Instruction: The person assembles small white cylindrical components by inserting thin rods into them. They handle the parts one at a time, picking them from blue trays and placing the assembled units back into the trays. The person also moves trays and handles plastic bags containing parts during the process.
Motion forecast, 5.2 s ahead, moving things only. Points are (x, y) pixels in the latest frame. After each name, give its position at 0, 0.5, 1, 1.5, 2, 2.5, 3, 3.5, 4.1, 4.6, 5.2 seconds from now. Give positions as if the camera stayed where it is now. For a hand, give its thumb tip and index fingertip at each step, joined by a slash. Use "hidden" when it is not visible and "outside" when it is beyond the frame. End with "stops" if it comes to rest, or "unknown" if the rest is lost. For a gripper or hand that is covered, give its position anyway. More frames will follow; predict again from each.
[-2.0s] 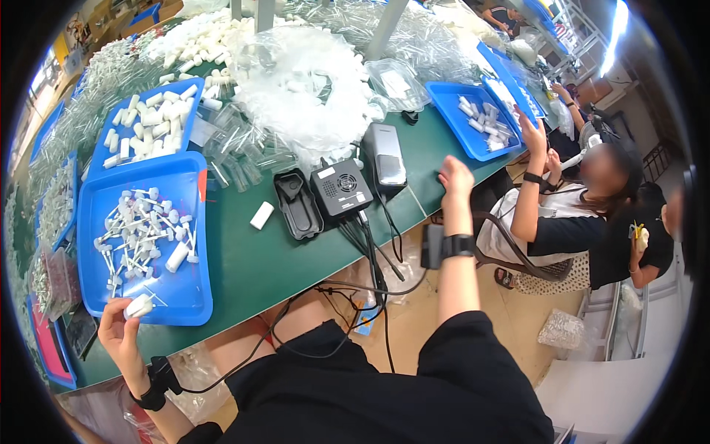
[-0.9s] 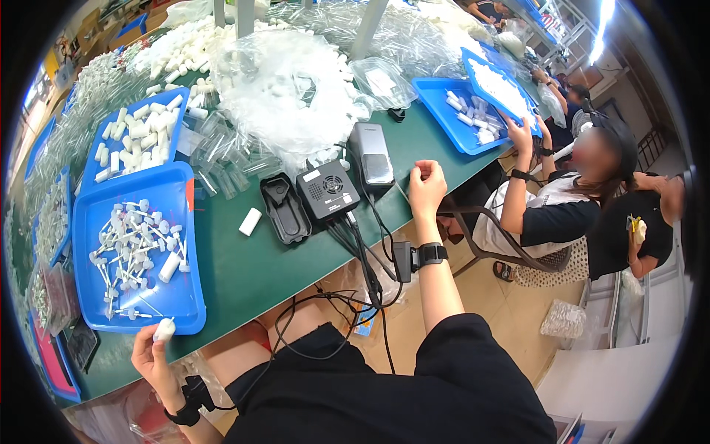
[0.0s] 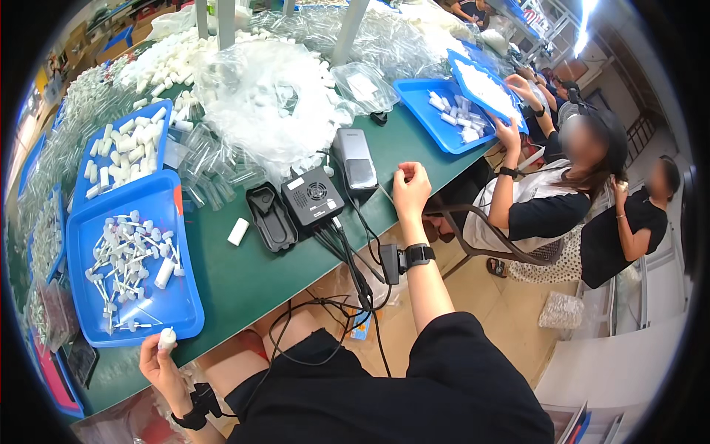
white cylinder with thin rod: (167, 339) (166, 340) (163, 340) (118, 347) (129, 218) (145, 222) (146, 222) (155, 231) (154, 239) (146, 223) (151, 227)
left hand: (160, 345)/(161, 335) (160, 351)/(160, 335) (158, 350)/(158, 335) (118, 359)/(98, 338) (126, 235)/(120, 218) (137, 241)/(131, 224) (135, 243)/(130, 229) (145, 248)/(138, 233) (151, 251)/(145, 236) (143, 238)/(136, 217) (149, 247)/(142, 230)
right hand: (402, 171)/(404, 169) (402, 171)/(403, 169) (402, 171)/(403, 168) (433, 131)/(425, 118) (140, 226)/(132, 203) (159, 222)/(153, 209) (161, 220)/(158, 210) (171, 236)/(164, 220) (171, 229)/(174, 226) (176, 218)/(174, 227) (169, 224)/(167, 232)

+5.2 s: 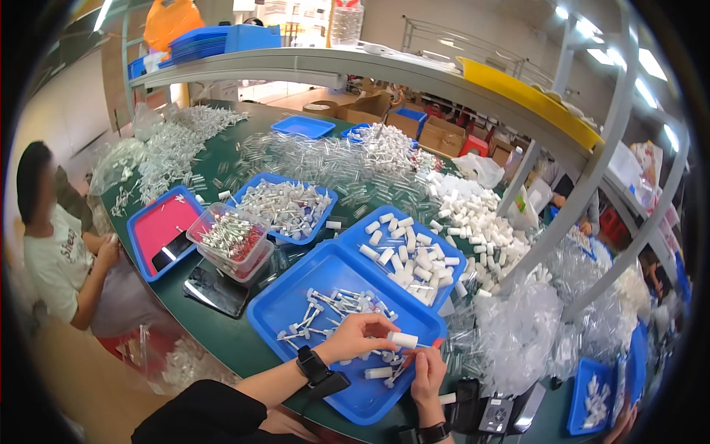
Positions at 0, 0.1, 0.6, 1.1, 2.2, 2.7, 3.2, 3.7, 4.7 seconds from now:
white cylinder with thin rod: (404, 340) (404, 341) (401, 335) (390, 329) (407, 350) (407, 355) (419, 352) (439, 405) (427, 391)
left hand: (389, 348)/(396, 334) (390, 347)/(397, 334) (388, 341)/(393, 326) (376, 332)/(381, 319) (398, 353)/(405, 335) (389, 370)/(405, 329) (228, 364)/(212, 321) (160, 378)/(152, 354) (97, 344)/(97, 334)
right hand: (419, 354)/(408, 353) (421, 353)/(409, 353) (407, 354)/(405, 353) (395, 350)/(396, 349) (408, 354)/(412, 344) (404, 352)/(410, 339) (412, 345)/(421, 333) (438, 394)/(447, 379) (426, 381)/(438, 373)

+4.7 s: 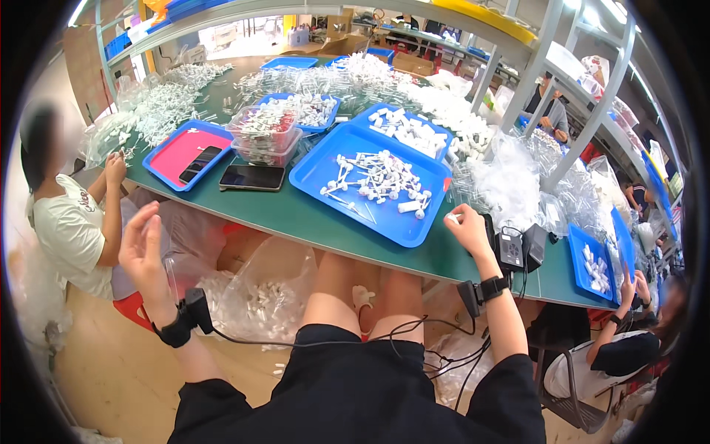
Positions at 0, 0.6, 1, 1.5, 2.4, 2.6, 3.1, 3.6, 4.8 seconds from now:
left hand: (153, 220)/(153, 208) (173, 181)/(177, 168) (177, 191)/(182, 178) (121, 48)/(116, 37) (197, 15)/(184, 11) (196, 9)/(180, 8) (190, 1)/outside outside outside
right hand: (448, 218)/(456, 214) (486, 235)/(488, 226) (487, 237)/(488, 229) (467, 224)/(469, 220) (448, 315)/(455, 295) (447, 317)/(452, 299) (452, 309)/(457, 300) (446, 310)/(456, 303) (449, 306)/(457, 295)

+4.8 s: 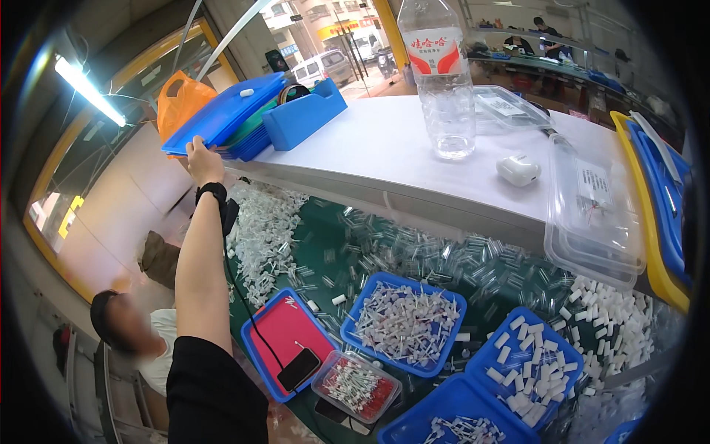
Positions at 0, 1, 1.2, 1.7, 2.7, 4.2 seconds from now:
large blue tray: (225, 111) hidden hidden hidden outside (461, 422)
plain white cylinder: (246, 92) hidden hidden hidden outside outside

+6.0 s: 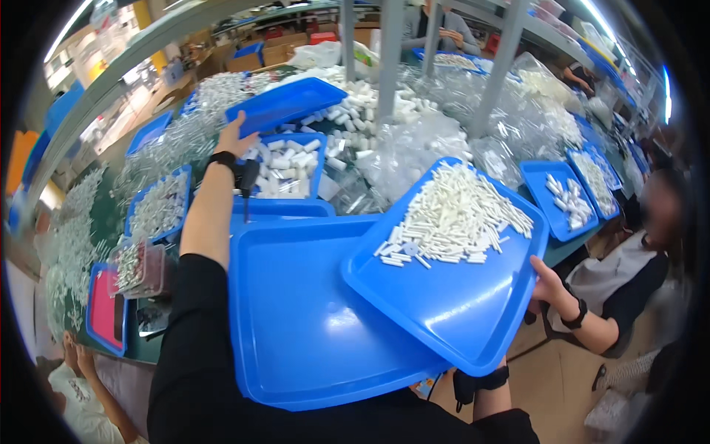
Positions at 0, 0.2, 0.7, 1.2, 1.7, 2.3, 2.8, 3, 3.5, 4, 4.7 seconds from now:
large blue tray: (327, 311) (332, 324) (338, 328) (333, 301) (327, 286) (321, 270) (316, 284) (300, 295) (270, 296) (333, 333) (450, 275)
blue tray of thin white tubes: (449, 258) (449, 258) (449, 258) (449, 258) (449, 258) (555, 181) (498, 215) (475, 231) (457, 246) (457, 232) (427, 235)
plain white cylinder: hidden hidden hidden (413, 318) (405, 298) (394, 284) hidden hidden hidden hidden hidden
left hand: (251, 127)/(245, 117) (247, 111)/(249, 115) (222, 240)/(209, 200) (234, 279)/(239, 265) (229, 287)/(237, 264) (229, 279)/(237, 274) (242, 280)/(248, 267) (254, 289)/(258, 282) (246, 264)/(250, 257) (305, 277)/(320, 269) (392, 293)/(382, 273)
right hand: (535, 269)/(514, 261) (506, 271)/(487, 259) (476, 286)/(464, 270) (501, 311)/(489, 296) (590, 280)/(545, 264) (545, 234)/(542, 215) (510, 321)/(515, 298) (494, 344)/(499, 316) (476, 350)/(482, 310) (491, 333)/(495, 298) (648, 345)/(660, 350)

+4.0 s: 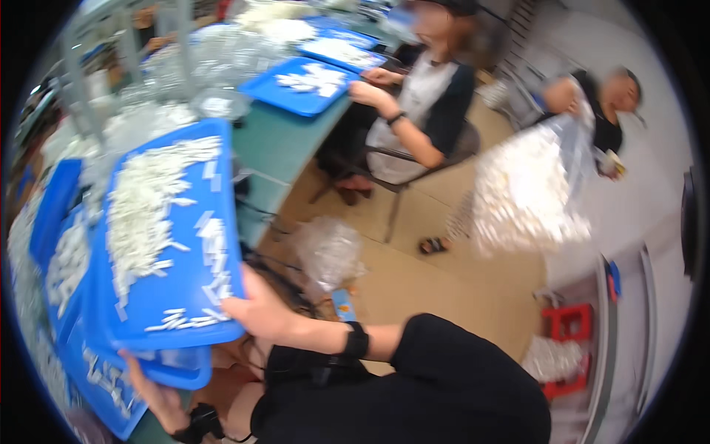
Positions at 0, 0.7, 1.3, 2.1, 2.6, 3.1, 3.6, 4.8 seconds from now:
large blue tray: (172, 366) (191, 268) (224, 182) (226, 175) hidden hidden hidden hidden
blue tray of thin white tubes: (172, 235) (169, 247) (158, 251) (167, 264) (165, 274) (169, 266) (181, 260) (186, 254)
clear plastic bag of white parts: (530, 189) (530, 189) (377, 175) (341, 170) (331, 169) (326, 190) stops
left hand: (123, 352)/(133, 336) (150, 325)/(145, 314) (137, 336)/(137, 319) (144, 342)/(146, 333) (145, 360)/(146, 345) (151, 351)/(155, 336) (153, 346)/(153, 333) (154, 342)/(155, 330)
right hand: (219, 300)/(211, 267) (447, 173)/(480, 165) (382, 182)/(412, 177) (370, 129)/(400, 111) (358, 173)/(365, 164) (332, 233)/(329, 230) (305, 245)/(305, 247) (307, 238)/(311, 238)

